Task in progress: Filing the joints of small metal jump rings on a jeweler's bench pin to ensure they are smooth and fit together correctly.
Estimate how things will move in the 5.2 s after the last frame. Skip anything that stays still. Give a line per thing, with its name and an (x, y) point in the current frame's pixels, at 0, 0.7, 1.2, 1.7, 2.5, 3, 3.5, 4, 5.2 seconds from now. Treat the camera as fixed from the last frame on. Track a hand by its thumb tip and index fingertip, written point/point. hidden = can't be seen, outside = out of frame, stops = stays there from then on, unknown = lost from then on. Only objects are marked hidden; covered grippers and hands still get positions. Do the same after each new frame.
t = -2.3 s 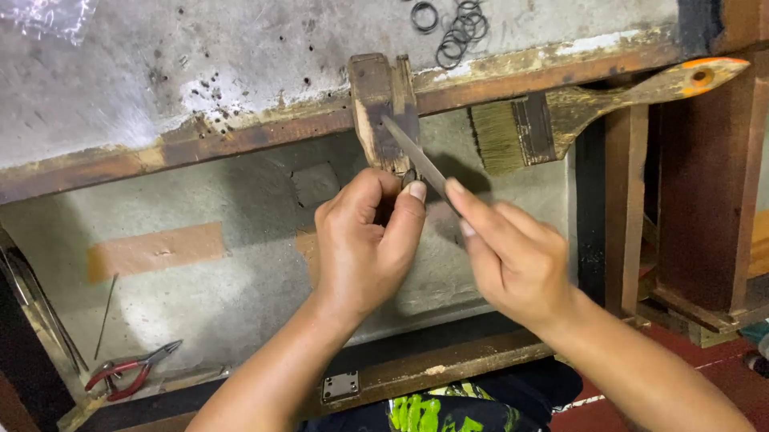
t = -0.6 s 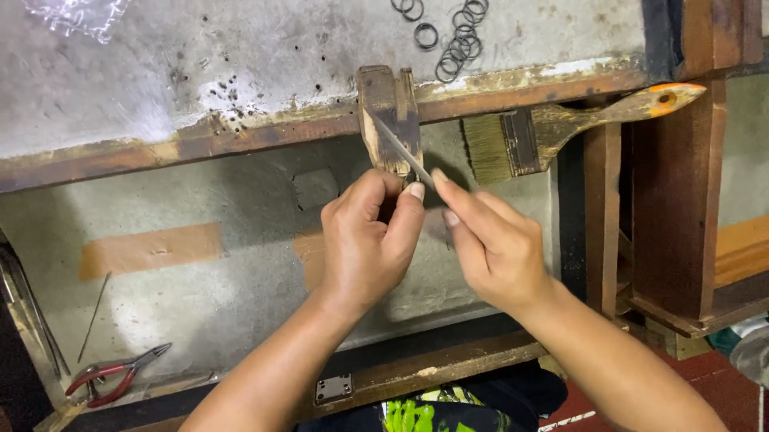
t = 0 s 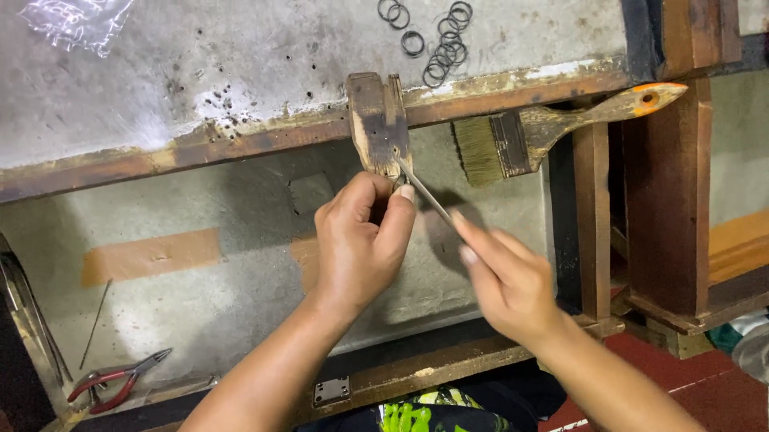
flat metal hand file: (434, 202) (489, 205) (489, 210) (468, 225) (442, 195) (432, 206) (441, 207) (434, 200) (453, 218)
small dark metal ring piece: (401, 182) (450, 267) (445, 274) (437, 281) (399, 189) (400, 192) (402, 185) stops
left hand: (401, 190)/(398, 208) (447, 275)/(446, 280) (442, 287)/(432, 296) (443, 293)/(415, 295) (401, 196)/(392, 223) (405, 199)/(399, 219) (399, 191)/(402, 206) (399, 189)/(398, 211) (398, 190)/(397, 211)
right hand: (468, 250)/(451, 220) (471, 278)/(456, 267) (465, 292)/(450, 261) (456, 292)/(440, 259) (465, 253)/(462, 212) (466, 258)/(460, 220) (478, 245)/(462, 218) (470, 238)/(453, 208) (487, 266)/(474, 235)

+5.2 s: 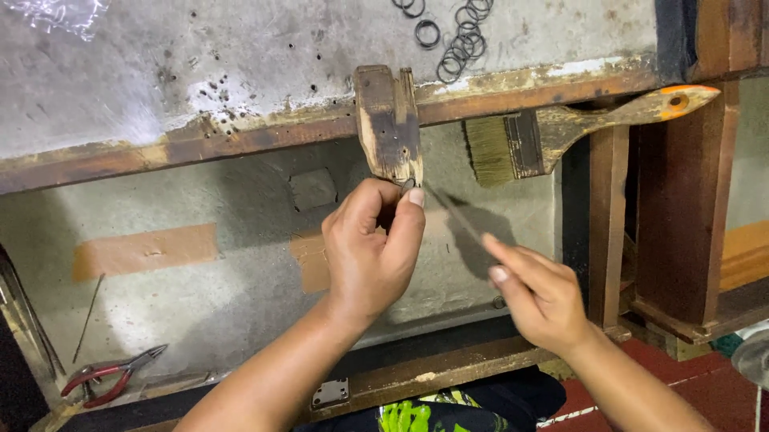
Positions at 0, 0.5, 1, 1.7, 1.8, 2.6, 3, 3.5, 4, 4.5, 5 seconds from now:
flat metal hand file: (463, 221) (453, 210) (495, 207) (462, 182) (447, 169) (428, 125) (448, 167) (464, 221) (486, 211) (451, 163) (459, 203)
small dark metal ring piece: (411, 187) (457, 272) (458, 252) (424, 205) (426, 204) (424, 194) (426, 193) (423, 187) (425, 193) (442, 229) (452, 248)
left hand: (408, 193)/(406, 215) (457, 280)/(453, 286) (454, 263)/(451, 245) (416, 209)/(429, 219) (418, 210)/(430, 220) (420, 205)/(434, 216) (424, 201)/(437, 212) (421, 194)/(434, 216) (425, 198)/(435, 221) (433, 234)/(432, 232) (441, 252)/(442, 251)
right hand: (496, 271)/(484, 239) (465, 266)/(435, 243) (476, 249)/(467, 240) (454, 226)/(447, 202) (434, 218)/(429, 203) (444, 191)/(427, 202) (483, 216)/(466, 191) (503, 262)/(501, 241) (513, 258)/(512, 233) (460, 228)/(457, 227) (460, 253)/(467, 244)

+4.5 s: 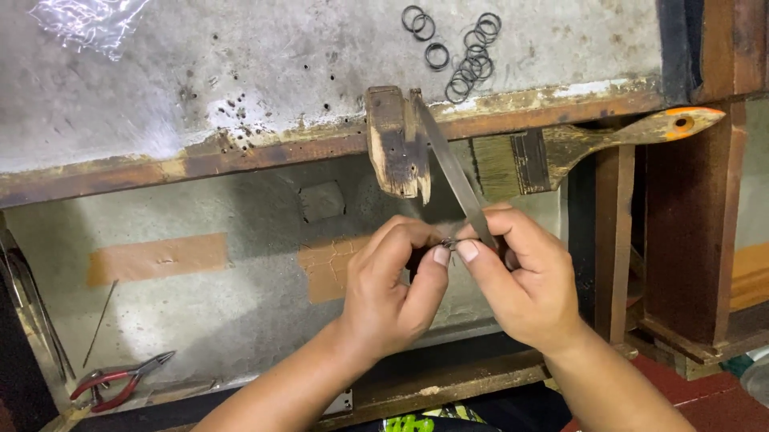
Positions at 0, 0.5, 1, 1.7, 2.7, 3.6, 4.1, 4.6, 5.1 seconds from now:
flat metal hand file: (458, 180) (466, 220) (452, 256) (441, 273) (460, 258) (470, 219) (469, 244) (457, 219) (444, 204)
small dark metal ring piece: (448, 245) (458, 265) (451, 273) (455, 281) (457, 271) (426, 211) stops
left hand: (440, 250)/(438, 248) (447, 268)/(449, 267) (439, 271)/(430, 283) (435, 280)/(447, 283) (447, 263)/(457, 265) (426, 216)/(442, 234) (423, 210)/(426, 246) (421, 209)/(418, 244) (421, 210)/(418, 243)
right hand: (466, 244)/(463, 243) (465, 269)/(473, 260) (459, 276)/(463, 265) (467, 279)/(468, 276) (465, 266)/(473, 263) (507, 275)/(504, 245) (511, 285)/(503, 268) (507, 268)/(499, 250) (499, 255)/(489, 235)

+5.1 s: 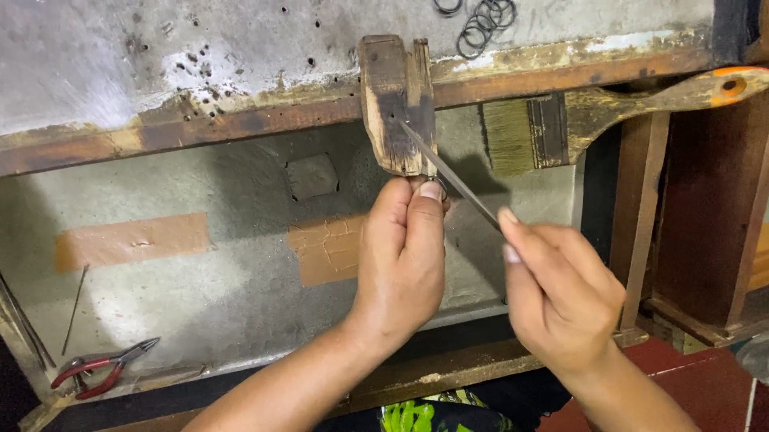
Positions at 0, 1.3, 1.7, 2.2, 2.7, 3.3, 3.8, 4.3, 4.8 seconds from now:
flat metal hand file: (455, 181) (420, 159) (481, 199) (420, 150) (444, 121) (458, 149) (469, 207) (500, 213) (468, 204)
left hand: (430, 189)/(426, 227) (430, 187)/(432, 223) (432, 194)/(439, 231) (429, 207)/(437, 213) (437, 200)/(447, 220) (435, 191)/(446, 219) (431, 190)/(432, 222) stops
right hand: (516, 240)/(507, 219) (491, 214)/(473, 195) (514, 254)/(516, 220) (458, 217)/(454, 201) (472, 199)/(462, 199) (508, 230)/(500, 189) (523, 251)/(512, 229) (543, 263)/(541, 234) (520, 245)/(509, 222)

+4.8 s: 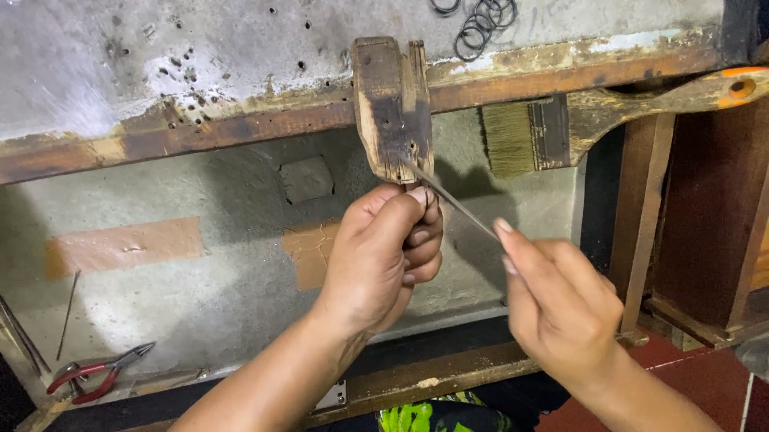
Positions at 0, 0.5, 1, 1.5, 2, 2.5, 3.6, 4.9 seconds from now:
flat metal hand file: (463, 210) (430, 182) (412, 169) (395, 151) (399, 148) (421, 163) (440, 194) (484, 173)
right hand: (516, 251)/(504, 229) (494, 234)/(484, 217) (475, 219)/(463, 197) (464, 215)/(455, 182) (462, 218)/(458, 182) (479, 230)/(478, 196) (497, 249)/(494, 227) (517, 241)/(515, 199)

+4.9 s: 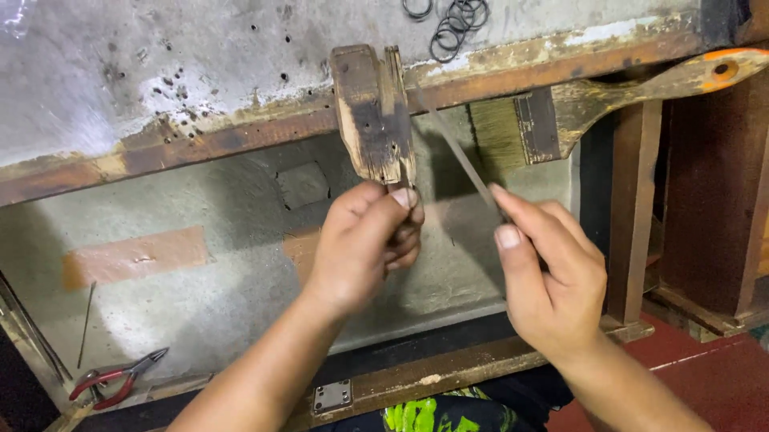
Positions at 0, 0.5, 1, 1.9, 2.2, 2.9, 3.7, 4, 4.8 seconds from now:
flat metal hand file: (469, 168) (454, 176) (434, 167) (446, 181) (403, 169) (401, 166) (410, 173) (506, 191) (480, 220)
small dark metal ring piece: (408, 196) (415, 194) (418, 187) (424, 192) (419, 191) (423, 192) (423, 194) (429, 204) (468, 279)
left hand: (410, 197)/(410, 231) (407, 203)/(400, 215) (411, 200)/(400, 219) (410, 197)/(402, 218) (412, 198)/(401, 220) (414, 200)/(403, 218) (415, 199)/(404, 218) (418, 213)/(412, 218) (460, 287)/(454, 279)
right hand: (504, 232)/(500, 192) (494, 238)/(496, 219) (490, 225)/(484, 205) (505, 236)/(501, 218) (468, 218)/(462, 200) (468, 215)/(462, 194) (475, 222)/(469, 201) (532, 249)/(531, 231) (479, 270)/(466, 255)

